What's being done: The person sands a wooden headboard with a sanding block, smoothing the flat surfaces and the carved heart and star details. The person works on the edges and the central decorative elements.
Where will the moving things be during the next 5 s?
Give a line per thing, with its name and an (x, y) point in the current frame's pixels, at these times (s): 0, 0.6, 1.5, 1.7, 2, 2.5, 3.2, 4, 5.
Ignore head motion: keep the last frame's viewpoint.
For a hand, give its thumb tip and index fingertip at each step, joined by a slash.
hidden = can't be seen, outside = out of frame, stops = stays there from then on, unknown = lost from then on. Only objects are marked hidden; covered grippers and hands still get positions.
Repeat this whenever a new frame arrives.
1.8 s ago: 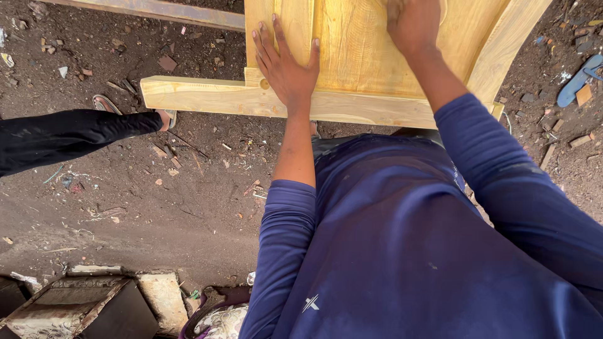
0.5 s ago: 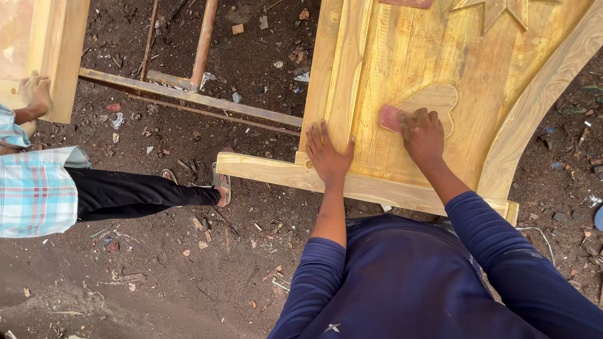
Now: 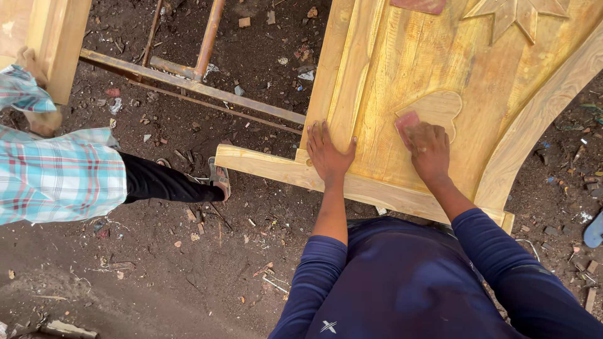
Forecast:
pink sandpaper block: (408, 126) (408, 120) (414, 127) (424, 136) (429, 143) (427, 135) (426, 134) (438, 124) (414, 123)
right hand: (410, 142)/(407, 130) (402, 153)/(407, 131) (409, 152)/(411, 130) (435, 162)/(429, 144) (437, 150)/(447, 137) (421, 167)/(431, 134) (431, 169)/(430, 137) (419, 154)/(426, 128) (408, 139)/(404, 120)

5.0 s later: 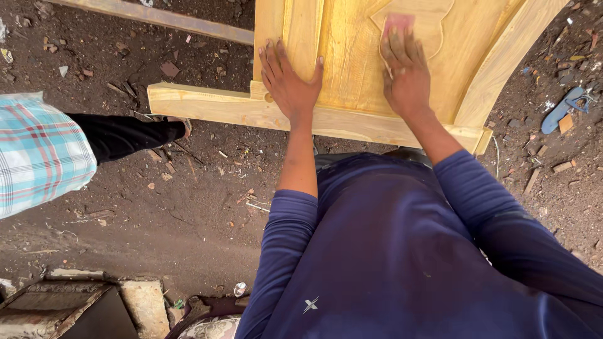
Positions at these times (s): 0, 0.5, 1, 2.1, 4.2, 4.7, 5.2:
pink sandpaper block: (399, 26) (390, 22) outside (398, 73) hidden outside outside
left hand: (319, 57)/(277, 38) (320, 58)/(278, 39) (318, 60)/(282, 33) (324, 120)/(306, 71) (258, 64)/(245, 37) (263, 66)/(246, 32) (258, 66)/(245, 36)
right hand: (390, 50)/(386, 23) (382, 59)/(381, 27) (412, 41)/(421, 8) (379, 103)/(385, 76) (278, 15)/outside outside (303, 17)/outside

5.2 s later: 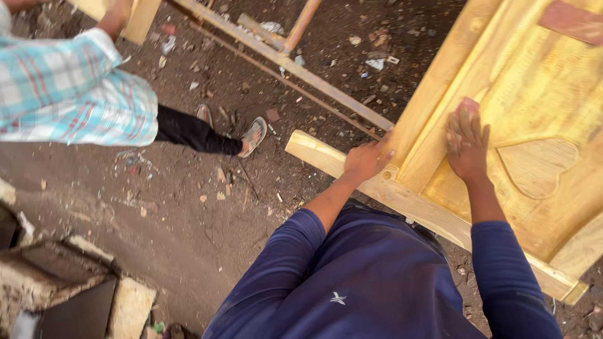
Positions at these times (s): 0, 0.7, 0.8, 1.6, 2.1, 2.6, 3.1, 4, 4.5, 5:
pink sandpaper block: (468, 108) (461, 120) (455, 127) (441, 153) (441, 154) (440, 155) (437, 154) (437, 155) hidden hidden
right hand: (450, 135)/(451, 114) (440, 148)/(447, 124) (437, 153)/(445, 130) (431, 186)/(433, 159) (442, 189)/(452, 157) (416, 184)/(430, 160) (412, 176)/(428, 159) (407, 168)/(443, 149) unknown

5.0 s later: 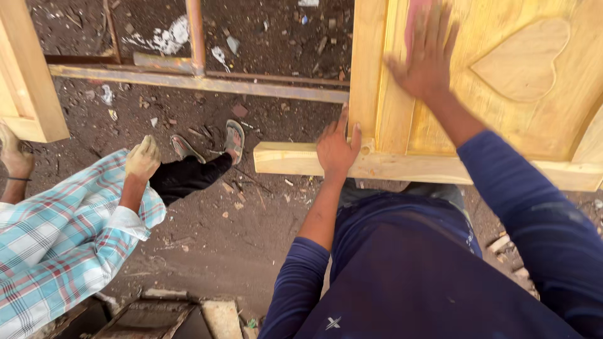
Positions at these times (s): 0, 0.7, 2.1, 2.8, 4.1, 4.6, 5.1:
pink sandpaper block: hidden outside (413, 54) (411, 58) (411, 85) (404, 110) hidden
left hand: (357, 122)/(345, 100) (357, 125)/(343, 107) (357, 126)/(342, 113) (357, 125)/(342, 111) (358, 124)/(345, 124) stops

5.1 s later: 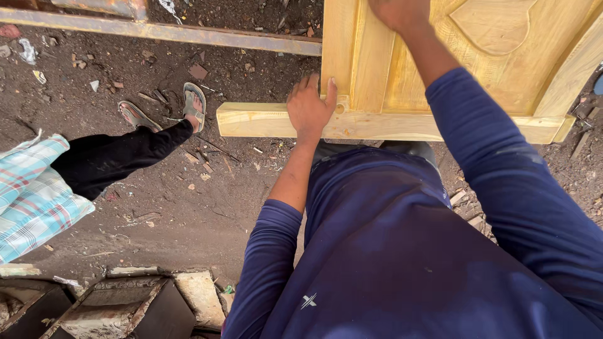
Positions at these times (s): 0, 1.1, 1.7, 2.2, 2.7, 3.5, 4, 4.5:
pink sandpaper block: hidden hidden (415, 67) (445, 74) (465, 76) (443, 78) (423, 80) (401, 72)
left hand: (332, 80)/(319, 80) (332, 80)/(318, 80) (334, 82)/(318, 77) (384, 121)/(391, 92) unknown

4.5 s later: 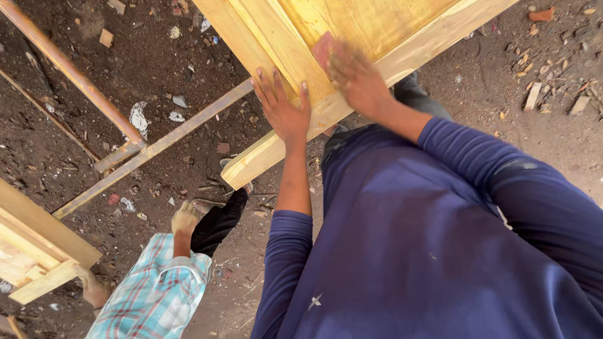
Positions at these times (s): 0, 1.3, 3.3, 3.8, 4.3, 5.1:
pink sandpaper block: (326, 51) (355, 19) outside hidden hidden (305, 7)
left hand: (304, 86)/(275, 70) (302, 87)/(273, 72) (312, 56)/(272, 64) (311, 55)/(271, 63) (306, 56)/(270, 64) (306, 56)/(281, 65)
right hand: (345, 75)/(337, 56) (374, 54)/(368, 35) outside unknown

